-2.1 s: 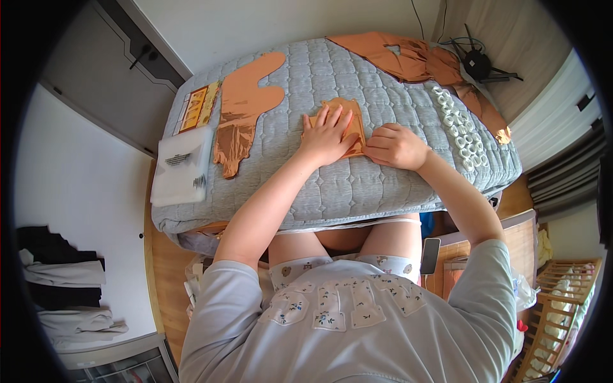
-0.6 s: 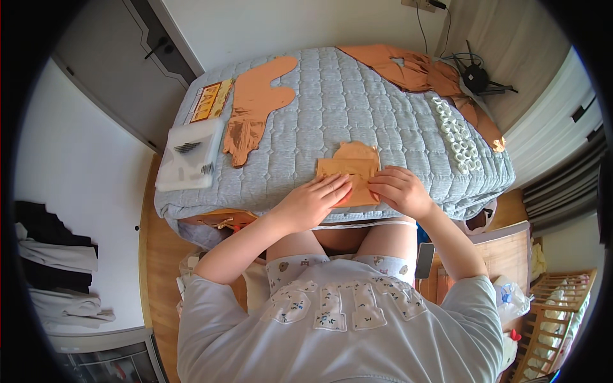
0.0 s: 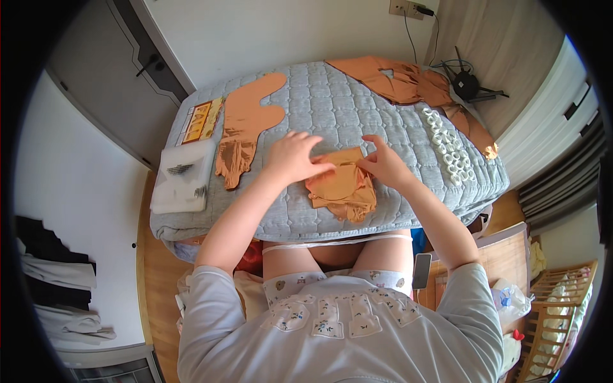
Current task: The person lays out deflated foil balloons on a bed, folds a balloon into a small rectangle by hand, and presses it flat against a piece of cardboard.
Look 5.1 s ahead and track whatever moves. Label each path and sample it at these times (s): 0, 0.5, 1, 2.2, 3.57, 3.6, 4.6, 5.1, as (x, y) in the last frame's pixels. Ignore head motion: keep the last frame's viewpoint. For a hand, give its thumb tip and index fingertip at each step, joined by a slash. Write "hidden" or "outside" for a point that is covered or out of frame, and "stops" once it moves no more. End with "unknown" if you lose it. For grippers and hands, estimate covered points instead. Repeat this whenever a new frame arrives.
copper foil balloon: (341, 182) (344, 191) (346, 189) (342, 191) (341, 195) (341, 195) (339, 192) (338, 189)
left hand: (332, 167)/(321, 136) (346, 178)/(356, 153) (347, 171)/(357, 149) (347, 172)/(358, 153) (344, 174)/(359, 155) (344, 175)/(359, 157) (339, 196)/(361, 161) (337, 189)/(359, 158)
right hand: (359, 163)/(365, 140) (368, 168)/(366, 152) (367, 164)/(358, 155) (367, 183)/(361, 176) (365, 181)/(359, 173) (365, 181)/(360, 173) (363, 204)/(360, 194) (363, 195)/(362, 189)

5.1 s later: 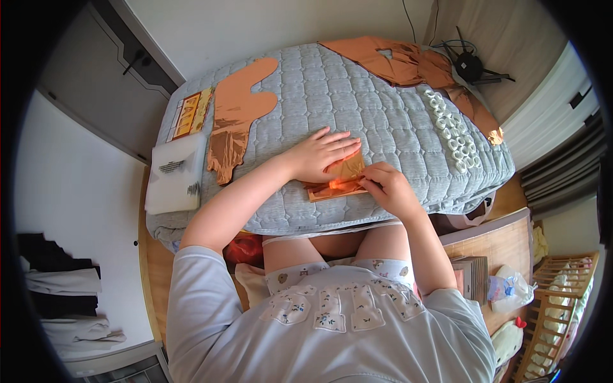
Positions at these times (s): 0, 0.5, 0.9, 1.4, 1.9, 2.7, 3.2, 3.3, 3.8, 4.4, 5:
left hand: (337, 177)/(359, 144) (342, 163)/(358, 139) (336, 167)/(356, 145) (334, 168)/(353, 147) (334, 165)/(324, 141) (336, 167)/(345, 143) (336, 165)/(346, 142) (337, 165)/(346, 142) (331, 159)/(336, 135) (311, 193)/(331, 150) (309, 194)/(332, 152)
right hand: (365, 184)/(363, 178) (356, 168)/(359, 164) (355, 165)/(362, 156) (345, 200)/(345, 178) (348, 172)/(345, 164) (345, 189)/(344, 164) (347, 200)/(339, 187) (346, 199)/(339, 189) (342, 172)/(340, 165) (342, 175)/(340, 171) (339, 170)/(338, 167)

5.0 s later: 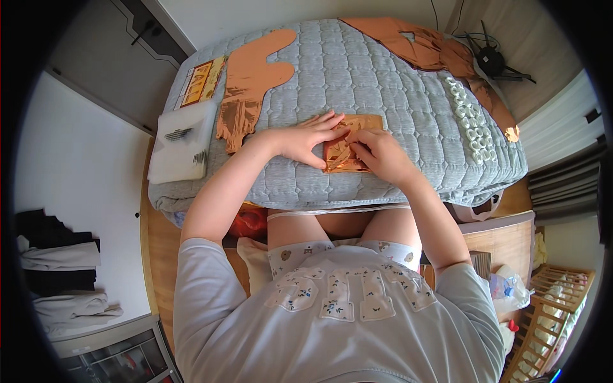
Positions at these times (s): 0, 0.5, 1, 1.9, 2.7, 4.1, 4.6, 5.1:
copper foil balloon: (350, 144) (348, 144) (348, 144) (350, 145) (353, 157) (349, 145) (332, 114) (336, 104)
left hand: (321, 169)/(348, 128) (331, 161)/(346, 125) (328, 164)/(345, 127) (333, 164)/(343, 127) (334, 175)/(349, 140) (325, 118)/(324, 121) (305, 80)/(306, 92) (252, 66)/(251, 65)
right hand: (355, 147)/(355, 143) (354, 147)/(353, 143) (354, 148)/(353, 144) (358, 151)/(353, 141) (380, 186)/(358, 160) (359, 129)/(352, 128) (338, 95)/(331, 97) (344, 90)/(339, 92)

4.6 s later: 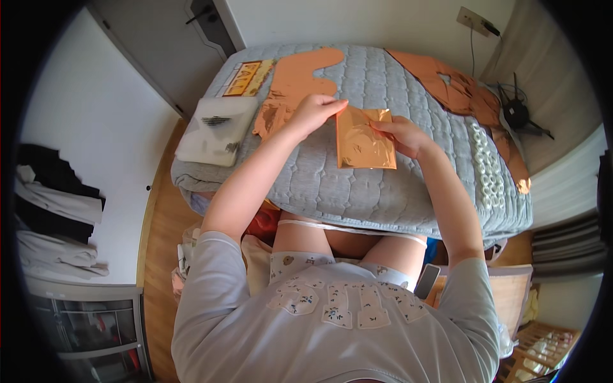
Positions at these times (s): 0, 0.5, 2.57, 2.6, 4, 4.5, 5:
copper foil balloon: (365, 139) (370, 130) (482, 113) (483, 114) (431, 127) (446, 124) (432, 132)
cardboard sheet: hidden hidden (410, 155) (411, 155) (409, 159) (409, 160) (398, 183)
left hand: (348, 102)/(345, 113) (300, 77)/(299, 76) (373, 157)/(385, 140) (371, 158)/(383, 140) (378, 169)/(389, 133) (380, 168)/(389, 134) (387, 166)/(400, 145)
right hand: (374, 122)/(366, 123) (380, 119)/(374, 120) (492, 114)/(485, 112) (489, 113)/(482, 112) (440, 117)/(431, 119) (453, 118)/(442, 120) (443, 125)/(428, 123)

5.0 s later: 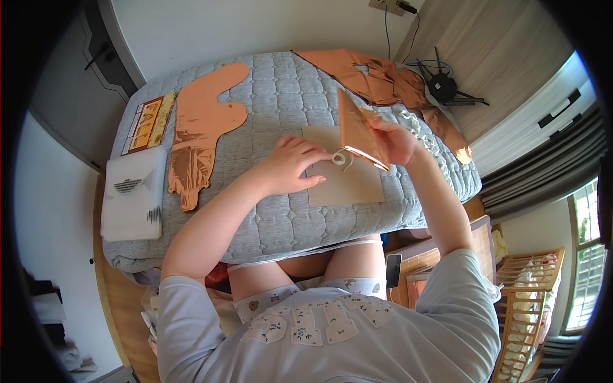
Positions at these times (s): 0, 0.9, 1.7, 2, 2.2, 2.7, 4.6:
copper foil balloon: (360, 132) (343, 159) (335, 165) (338, 167) (342, 167) stops
left hand: (321, 183)/(329, 156) (334, 179)/(328, 140) (335, 188)/(336, 150) (335, 195)/(340, 153) (334, 195)/(340, 154) (334, 188)/(341, 158) (330, 186)/(342, 156)
right hand: (371, 122)/(354, 123) (346, 145)/(345, 144) (340, 172)/(341, 139) (348, 184)/(346, 141) (360, 194)/(352, 140) (372, 192)/(368, 133) (324, 226)/(334, 194)

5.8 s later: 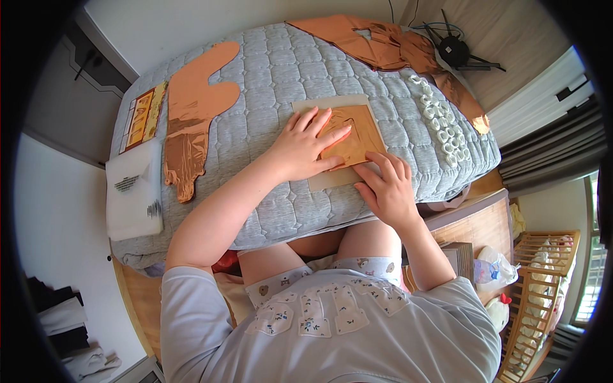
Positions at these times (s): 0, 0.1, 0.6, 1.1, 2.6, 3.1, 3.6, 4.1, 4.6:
copper foil balloon: (349, 137) (349, 136) (348, 136) (348, 137) (338, 132) stops
clear plastic bag: (134, 191) (134, 191) (134, 191) (134, 191) (134, 191) (134, 191) (138, 185) (142, 179) (134, 179)
right hand: (359, 187)/(359, 169) (356, 187)/(359, 168) (346, 200)/(360, 168) (366, 194)/(371, 162) (330, 158)/(326, 113) (328, 156)/(325, 112) unknown

